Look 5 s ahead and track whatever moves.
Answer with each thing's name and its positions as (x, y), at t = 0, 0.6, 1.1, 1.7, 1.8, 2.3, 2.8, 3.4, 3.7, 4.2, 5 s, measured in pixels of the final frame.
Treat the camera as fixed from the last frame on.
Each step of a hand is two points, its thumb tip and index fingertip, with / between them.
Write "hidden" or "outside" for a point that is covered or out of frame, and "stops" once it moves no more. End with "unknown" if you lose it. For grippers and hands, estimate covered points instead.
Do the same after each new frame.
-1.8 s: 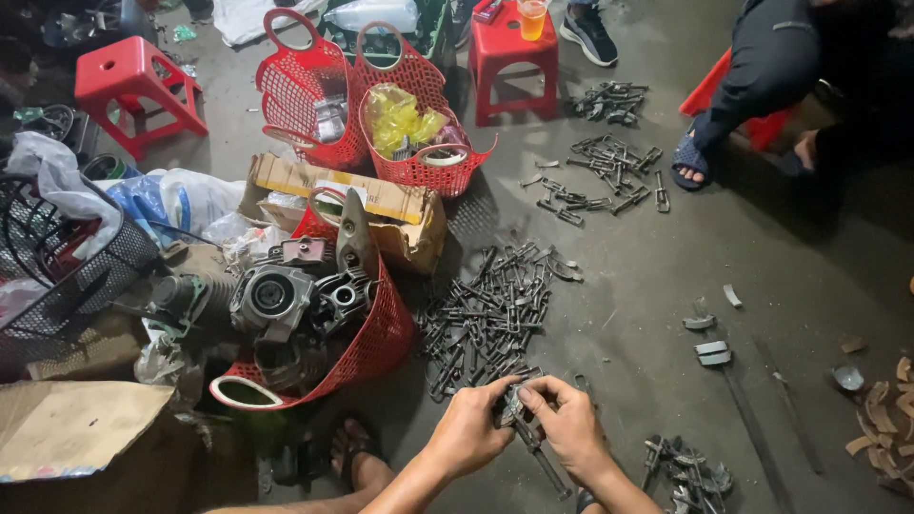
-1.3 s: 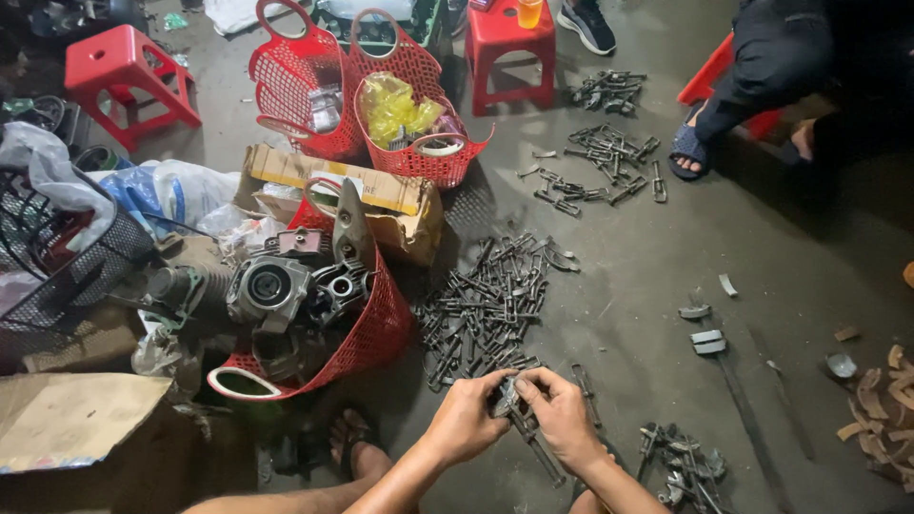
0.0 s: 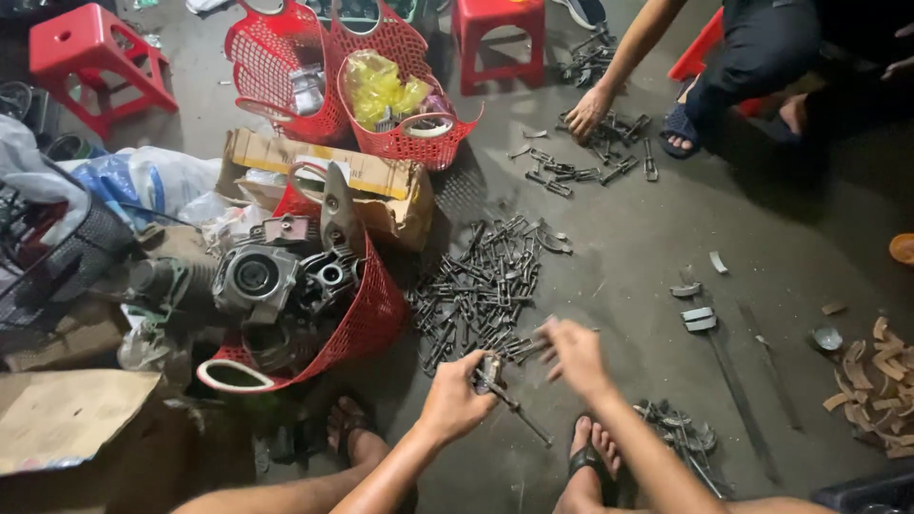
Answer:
metal screw clamp with curved shoe: (498, 385) (476, 389) (470, 349) (473, 368) (475, 374) (489, 395) (487, 387) (476, 363) (479, 358) (478, 344) (487, 358)
metal loop clamp with bolt: (530, 347) (544, 333) (555, 322) (544, 364) (530, 368) (536, 378) (535, 376) (540, 355) (543, 351) (548, 357) (542, 376)
left hand: (492, 391)/(493, 363) (480, 399)/(480, 362) (470, 357)/(465, 335) (481, 379)/(471, 351) (483, 394)/(479, 377) (494, 418)/(515, 409) (493, 407)/(494, 389) (479, 369)/(472, 339) (480, 359)/(472, 328) (476, 355)/(472, 315) (478, 370)/(452, 284)
right hand: (552, 324)/(538, 334) (569, 372)/(594, 359) (558, 310)/(546, 309) (534, 364)/(542, 361) (520, 372)/(536, 364) (511, 403)/(534, 382) (524, 385)/(537, 383) (539, 350)/(540, 361) (544, 344)/(538, 365) (549, 344)/(546, 358) (520, 385)/(518, 394)

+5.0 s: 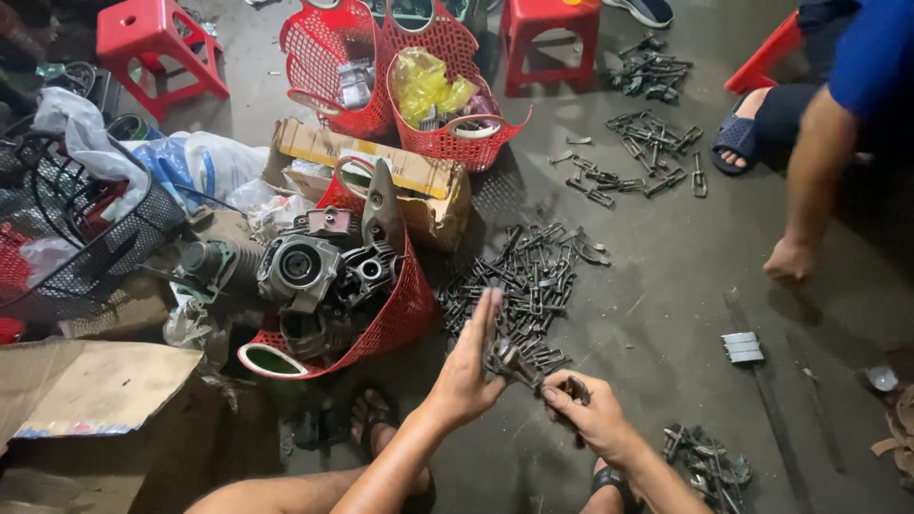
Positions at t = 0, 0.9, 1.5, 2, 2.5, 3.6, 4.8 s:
metal screw clamp with curved shoe: (514, 364) (524, 354) (587, 371) (582, 369) (583, 370) (575, 366) (592, 390)
metal loop clamp with bolt: (574, 391) (581, 387) (609, 404) (612, 375) (616, 346) (639, 380) (644, 364)
left hand: (505, 376)/(486, 289) (515, 383)/(498, 322) (591, 382)/(596, 390) (582, 384)/(590, 390) (580, 383)/(591, 393) (575, 379)/(582, 386) (584, 401)/(590, 410)
right hand: (546, 394)/(542, 402) (552, 385)/(552, 384) (598, 399)/(598, 416) (656, 374)/(654, 384) (624, 344)/(622, 342) (642, 370)/(639, 378) (643, 368)/(641, 362)

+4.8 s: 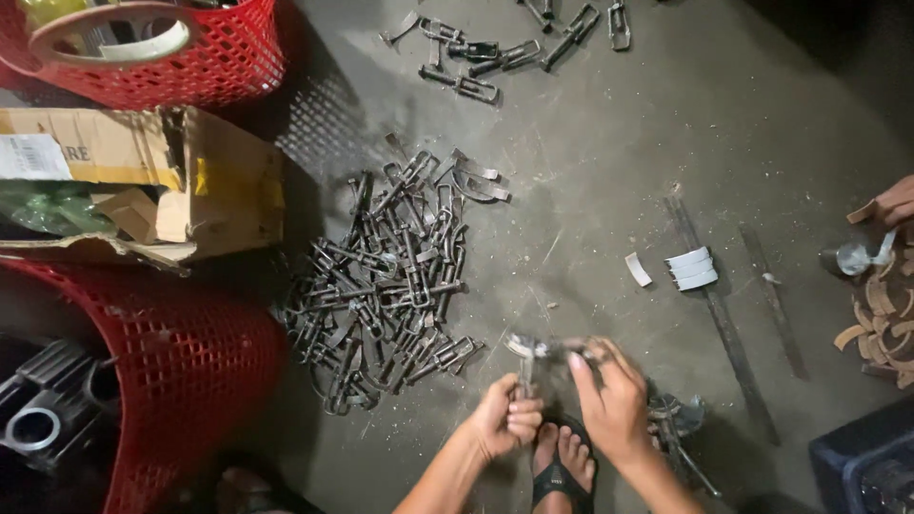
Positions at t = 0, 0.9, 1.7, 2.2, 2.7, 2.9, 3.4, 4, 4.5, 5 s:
metal screw clamp with curved shoe: (527, 357) (509, 359) (534, 390) (535, 389) (524, 381) (518, 387) (506, 359) (508, 364) (519, 374) (536, 386)
metal loop clamp with bolt: (580, 347) (508, 332) (586, 385) (577, 401) (576, 382) (583, 366) (533, 329) (525, 325) (585, 306) (582, 335)
left hand: (521, 370)/(528, 388) (504, 355)/(508, 384) (524, 405)/(520, 403) (525, 408)/(518, 403) (522, 403)/(514, 409) (515, 397)/(507, 407) (508, 360)/(513, 369) (511, 375)/(515, 383) (525, 398)/(510, 407) (534, 425)/(522, 401)
right hand: (580, 353)/(576, 345) (502, 342)/(502, 325) (580, 400)/(572, 397) (564, 420)/(558, 413) (571, 402)/(577, 404) (575, 379)/(578, 383) (529, 335)/(533, 324) (530, 338)/(537, 326) (576, 309)/(575, 319) (576, 338)/(575, 337)

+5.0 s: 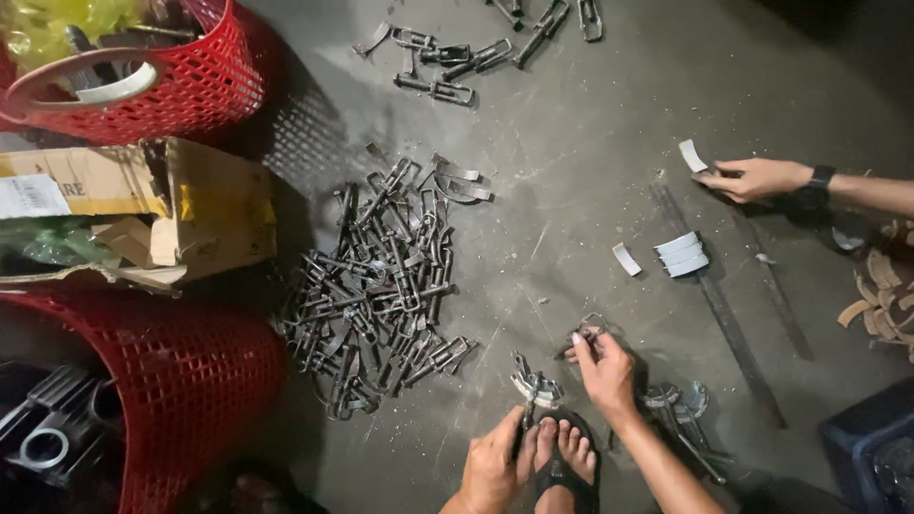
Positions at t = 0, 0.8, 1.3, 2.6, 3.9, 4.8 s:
metal screw clamp with curved shoe: (534, 390) (516, 388) (516, 347) (514, 372) (523, 377) (515, 397)
metal loop clamp with bolt: (583, 336) (574, 333) (555, 292) (616, 275) (548, 338) (548, 338)
left hand: (534, 429)/(521, 406) (522, 399)/(512, 407) (521, 337)/(526, 342) (523, 368)/(524, 374) (524, 414)/(512, 380) (513, 424)/(500, 365)
right hand: (577, 339)/(576, 337) (569, 339)/(576, 325) (551, 295)/(559, 296) (606, 274)/(609, 274) (543, 349)/(554, 334) (539, 424)/(538, 401)

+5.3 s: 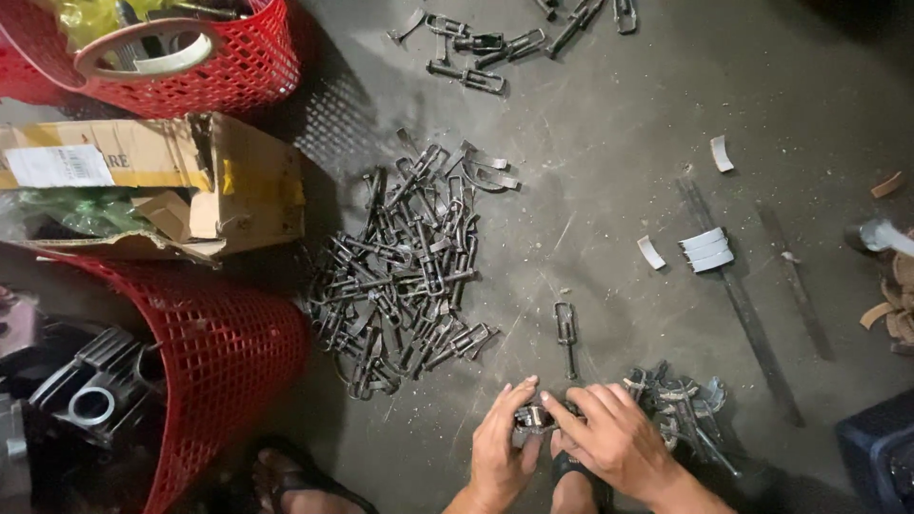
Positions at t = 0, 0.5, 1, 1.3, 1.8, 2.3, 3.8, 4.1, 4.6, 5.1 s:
metal screw clamp with curved shoe: (533, 417) (536, 413) (535, 404) (532, 396) (507, 377) (494, 371) (509, 396) (507, 403) (500, 406) (497, 399)
metal loop clamp with bolt: (567, 336) (567, 336) (567, 336) (567, 336) (568, 325) (586, 368) (549, 400) (540, 410) (533, 418) (541, 407)
left hand: (536, 428)/(529, 387) (551, 426)/(529, 381) (554, 420)/(519, 365) (547, 407)/(524, 363) (508, 384)/(498, 350) (499, 373)/(476, 331) (520, 416)/(529, 396) (514, 420)/(530, 406) (512, 427)/(524, 415) (511, 418)/(512, 392)
right hand: (559, 438)/(549, 392) (569, 427)/(550, 390) (566, 424)/(556, 394) (558, 424)/(555, 393) (554, 341)/(587, 324) (580, 375)/(575, 371) (543, 387)/(554, 376) (537, 390)/(549, 382) (529, 400)/(544, 394) (529, 388)/(548, 387)

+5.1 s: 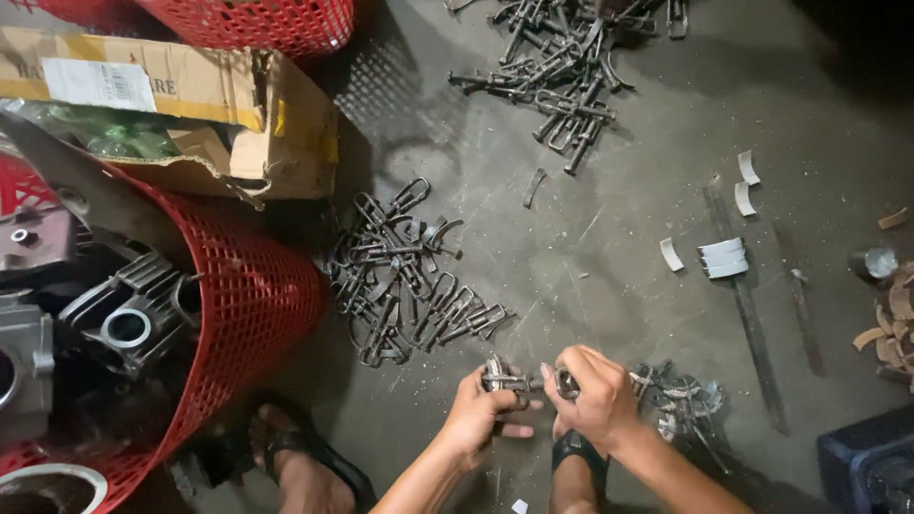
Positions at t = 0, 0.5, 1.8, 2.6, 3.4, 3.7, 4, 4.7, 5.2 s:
metal screw clamp with curved shoe: (507, 380) (508, 376) (516, 378) (523, 405) (520, 384) (563, 365) (689, 353) stops
metal loop clamp with bolt: (567, 384) (569, 384) (596, 382) (617, 414) (622, 428) (639, 401) (734, 400) (701, 378) (563, 334)
small dark metal clamp piece: hidden hidden hidden hidden hidden hidden (385, 315) (398, 309) (477, 357)
left hand: (518, 400)/(519, 375) (521, 395)/(517, 370) (527, 391)/(523, 358) (522, 390)/(526, 358) (549, 374)/(508, 319) (515, 366)/(490, 312) (393, 310)/(382, 300) (387, 308)/(393, 306) (481, 359)/(472, 357)
right hand: (544, 370)/(564, 371) (551, 368)/(570, 372) (585, 365)/(587, 369) (589, 416)/(576, 411) (593, 423)/(595, 408) (619, 398)/(617, 392) (718, 392)/(734, 400) (687, 375)/(705, 366) (553, 348)/(569, 317)

